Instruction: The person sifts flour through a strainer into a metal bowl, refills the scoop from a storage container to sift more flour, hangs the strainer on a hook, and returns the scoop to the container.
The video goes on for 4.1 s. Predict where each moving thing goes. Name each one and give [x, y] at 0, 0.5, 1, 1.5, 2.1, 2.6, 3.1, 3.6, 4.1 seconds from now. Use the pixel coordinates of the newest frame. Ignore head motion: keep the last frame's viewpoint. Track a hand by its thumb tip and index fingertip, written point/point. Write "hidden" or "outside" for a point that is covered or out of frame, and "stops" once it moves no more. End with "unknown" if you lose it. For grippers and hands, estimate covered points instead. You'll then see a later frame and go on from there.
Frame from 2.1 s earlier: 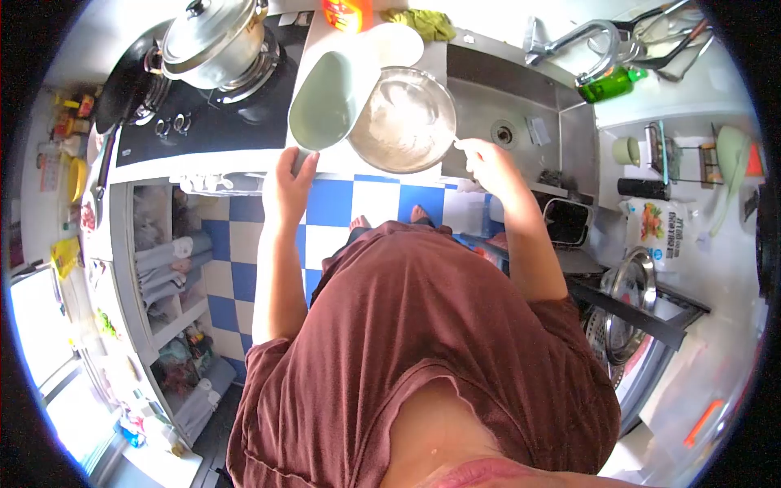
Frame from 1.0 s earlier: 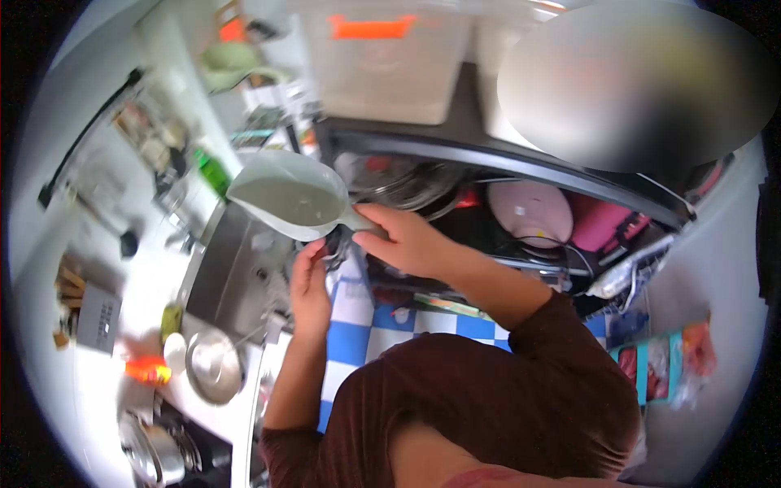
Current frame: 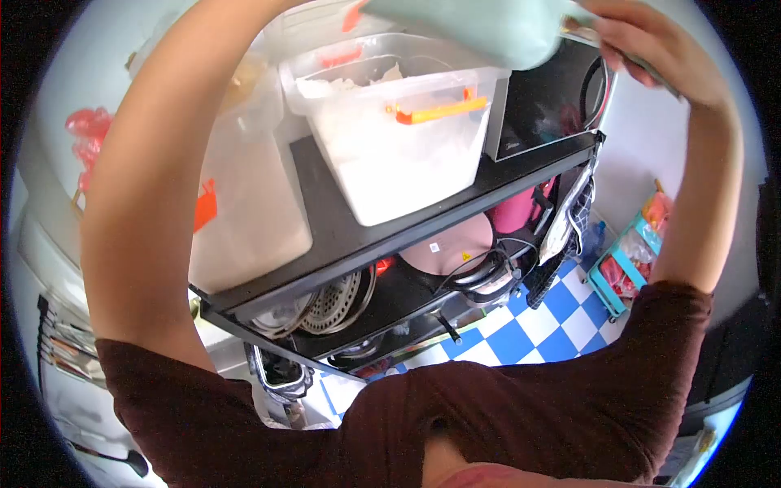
pale green plastic scoop: [488, 24] [354, 77] [332, 95] [324, 72] [390, 28] [543, 66] [439, 297] [260, 485] outside
clear plastic container lid: [323, 22] outside outside outside outside [371, 37] hidden hidden hidden
left hand: outside outside outside outside outside outside/[355, 0] [248, 400]/[223, 346] [298, 481]/[303, 471] outside
right hand: [571, 13]/[574, 32] [371, 54]/[379, 54] [329, 81]/[324, 76] [346, 60]/[349, 59] [441, 16]/[442, 27] [651, 86]/[613, 74] [548, 271]/[509, 255] [302, 474]/[285, 466] outside

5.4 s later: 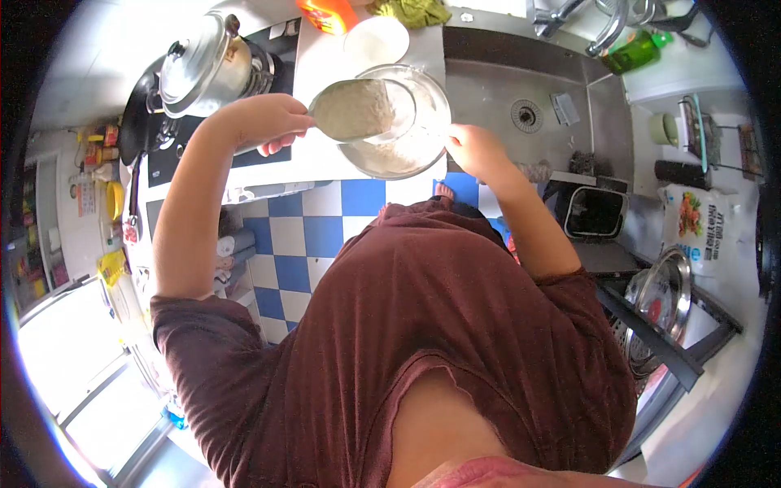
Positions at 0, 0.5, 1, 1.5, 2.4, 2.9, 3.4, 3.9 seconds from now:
pale green plastic scoop: [350, 111] [344, 110] [342, 104] [342, 102] [333, 100] [330, 96] [328, 94] [322, 101]
left hand: [312, 123]/[294, 138] [315, 108]/[283, 124] [315, 102]/[279, 116] [312, 101]/[277, 112] [302, 103]/[269, 112] [298, 102]/[267, 111] [294, 101]/[263, 112] [283, 116]/[256, 133]

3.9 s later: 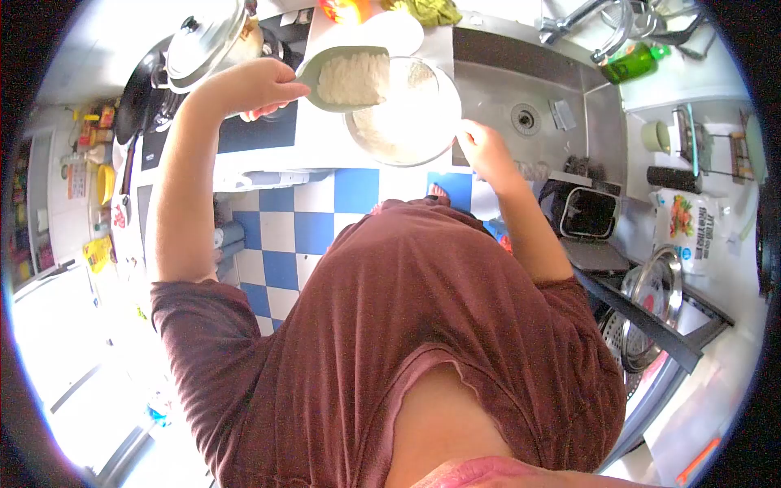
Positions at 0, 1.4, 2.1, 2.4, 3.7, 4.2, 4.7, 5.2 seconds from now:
pale green plastic scoop: [345, 79] [341, 83] [344, 85] [344, 84] [365, 88] [377, 84] [374, 79] [368, 68]
left hand: [305, 89]/[274, 104] [301, 120]/[293, 141] [305, 121]/[293, 141] [304, 121]/[292, 141] [327, 92]/[299, 97] [345, 82]/[318, 80] [340, 81]/[316, 72] [334, 88]/[314, 80]

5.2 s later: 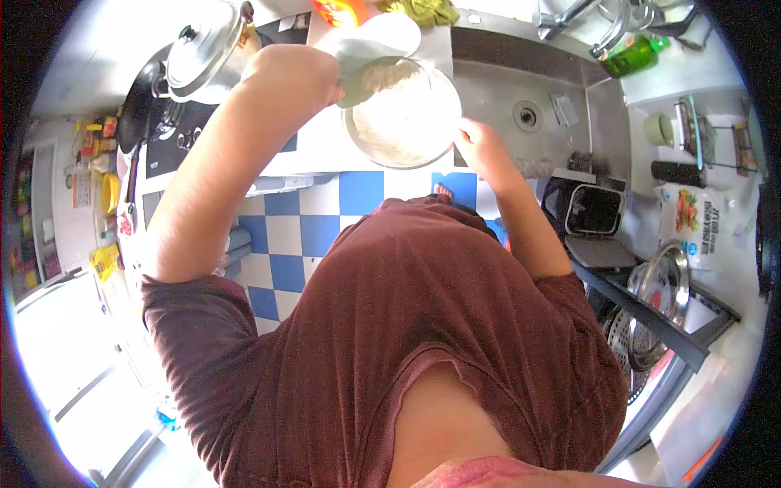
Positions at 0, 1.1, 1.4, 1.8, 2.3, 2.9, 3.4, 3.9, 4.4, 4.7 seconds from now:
pale green plastic scoop: [364, 72] [346, 80] [340, 79] [340, 79] [337, 78] [335, 80] [334, 81] [328, 81] stops
left hand: [330, 94]/[310, 86] [322, 126]/[303, 139] [319, 127]/[304, 143] [320, 127]/[306, 146] [319, 127]/[309, 147] [317, 129]/[309, 149] [315, 127]/[307, 148] [313, 128]/[305, 147] stops

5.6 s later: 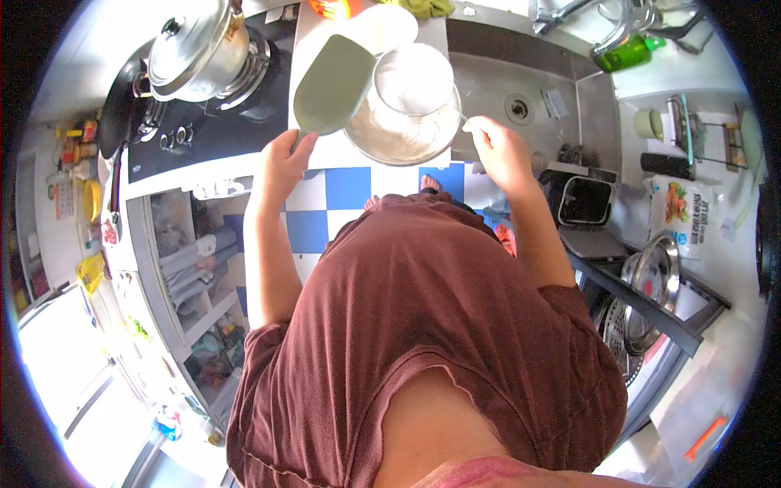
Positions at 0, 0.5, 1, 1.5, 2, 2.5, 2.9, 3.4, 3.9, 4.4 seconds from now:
pale green plastic scoop: [332, 87] [336, 88] [336, 87] [479, 98] [527, 125] [515, 117] [489, 76] [327, 54] [291, 83] [298, 79]
metal mesh strainer: [414, 79] [415, 82] [432, 79] [607, 167] [621, 209] [616, 205] [618, 153] [467, 54] [431, 72] [386, 110]
left hand: [313, 136]/[305, 156] [318, 136]/[307, 156] [317, 133]/[307, 153] [437, 123]/[415, 134] [486, 137]/[464, 139] [477, 131]/[456, 137] [452, 104]/[430, 120] [317, 109]/[324, 129] [291, 135]/[303, 151] [297, 129]/[306, 146]
right hand: [476, 130]/[471, 126] [474, 135]/[470, 131] [481, 139]/[478, 133] [566, 211]/[565, 201] [579, 231]/[586, 226] [577, 225]/[583, 220] [579, 203]/[578, 188] [503, 132]/[486, 118] [494, 130]/[482, 115] [457, 152]/[446, 137]

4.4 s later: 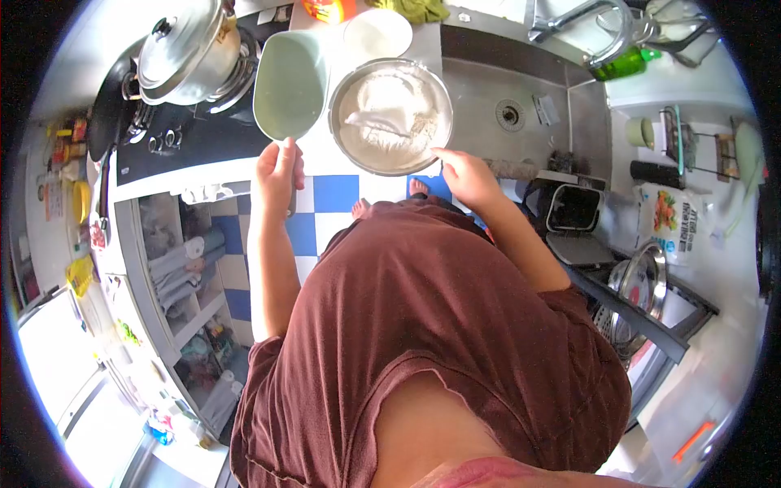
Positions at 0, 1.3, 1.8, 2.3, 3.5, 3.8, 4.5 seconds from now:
pale green plastic scoop: [290, 87] [631, 433] outside outside [651, 478] [649, 484] outside
metal mesh strainer: [379, 122] [438, 217] stops
left hand: [288, 139]/[298, 155] [631, 343]/[636, 341] outside unknown
right hand: [449, 163]/[438, 147] [576, 462]/[599, 448] outside outside outside outside outside

